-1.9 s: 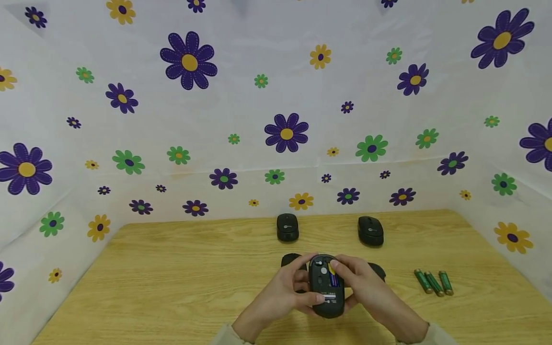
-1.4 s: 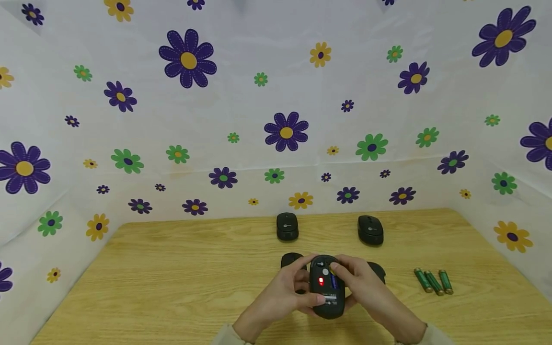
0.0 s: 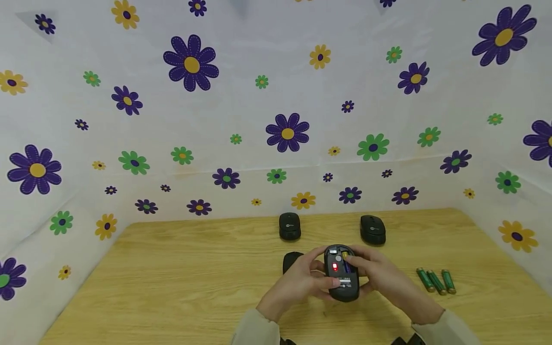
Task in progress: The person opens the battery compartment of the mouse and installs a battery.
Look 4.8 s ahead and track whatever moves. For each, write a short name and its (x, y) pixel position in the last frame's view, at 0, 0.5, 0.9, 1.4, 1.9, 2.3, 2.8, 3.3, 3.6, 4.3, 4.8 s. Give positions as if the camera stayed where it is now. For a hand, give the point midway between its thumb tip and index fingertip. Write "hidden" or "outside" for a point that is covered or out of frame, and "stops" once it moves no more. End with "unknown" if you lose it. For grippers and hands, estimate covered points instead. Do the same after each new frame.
black wireless mouse: (342, 272) (352, 266) (357, 269) (362, 274) stops
purple and yellow battery: (347, 263) (357, 256) (360, 259) (366, 265) (366, 267) (367, 266) hidden hidden hidden hidden hidden
left hand: (336, 259) (342, 256) (347, 260) (354, 265) (351, 266) (351, 262) (336, 250) (322, 247) (309, 246) (283, 247) (279, 250)
right hand: (341, 250) (355, 247) (362, 251) (369, 263) (369, 265) (372, 259) (361, 241) (348, 243) (342, 246) (325, 250) (314, 252)

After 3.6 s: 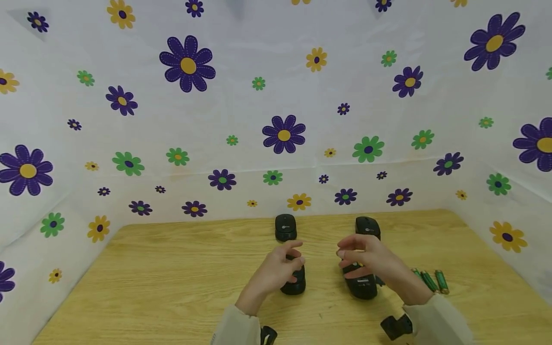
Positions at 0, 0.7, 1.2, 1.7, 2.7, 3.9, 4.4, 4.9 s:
black wireless mouse: (292, 274) (292, 274) (292, 274) (292, 274) (292, 274) (291, 260) (294, 259) (296, 260)
left hand: (305, 247) (279, 249) (275, 251) (273, 255) (283, 262) (282, 250) (284, 250) (286, 257)
right hand: (337, 247) (321, 251) (310, 253) (306, 250) (302, 262) (300, 248) stops

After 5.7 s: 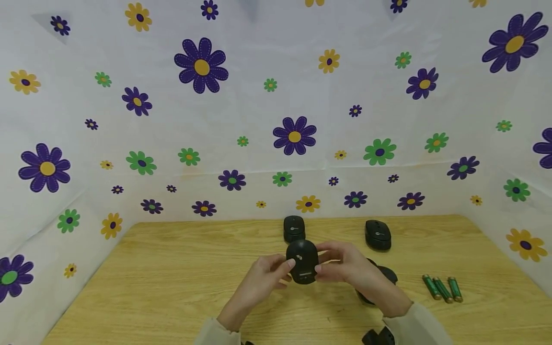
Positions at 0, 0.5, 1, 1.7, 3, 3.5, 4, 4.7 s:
black wireless mouse: (303, 262) (303, 264) (302, 270) (303, 279) stops
black battery cover: (303, 249) (303, 246) (303, 251) (304, 260) (305, 260) (305, 258) (307, 256) (316, 239)
right hand: (312, 255) (307, 252) (306, 248) (303, 255) (302, 257) (303, 255) (306, 252) (320, 236)

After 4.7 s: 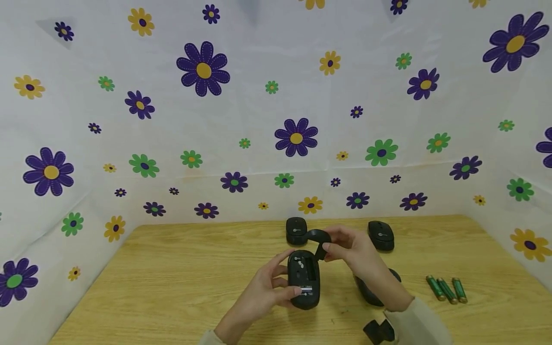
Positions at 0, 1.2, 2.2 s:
black wireless mouse: (304, 280) (293, 271) (293, 272)
black battery cover: (319, 241) (325, 249) (327, 272)
left hand: (300, 264) (289, 256) (288, 258)

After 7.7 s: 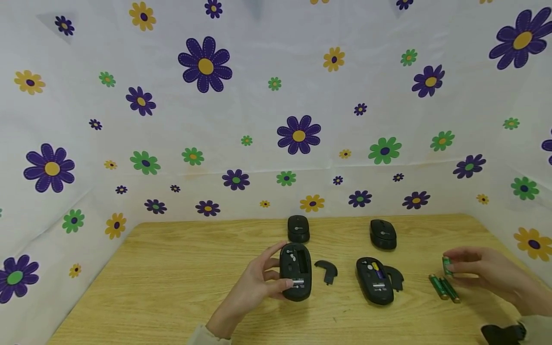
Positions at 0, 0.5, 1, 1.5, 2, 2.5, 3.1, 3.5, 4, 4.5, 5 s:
green AA battery: (448, 266) (423, 259) (401, 253) (381, 248) (361, 244) (341, 248) (325, 253) (323, 253) (316, 253) (307, 262) (305, 262)
right hand: (439, 260) (418, 251) (396, 244) (379, 241) (359, 237) (341, 239) (325, 243) (323, 243) (315, 244) (307, 248) (306, 244)

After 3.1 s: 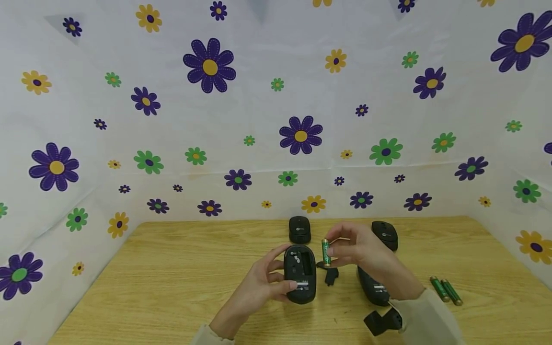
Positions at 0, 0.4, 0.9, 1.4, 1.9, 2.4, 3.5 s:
green AA battery: (326, 253) (324, 253) (316, 253) (308, 261) (306, 262) (309, 264) (313, 270)
right hand: (326, 243) (324, 243) (316, 243) (308, 248) (307, 244) (303, 250) (305, 256)

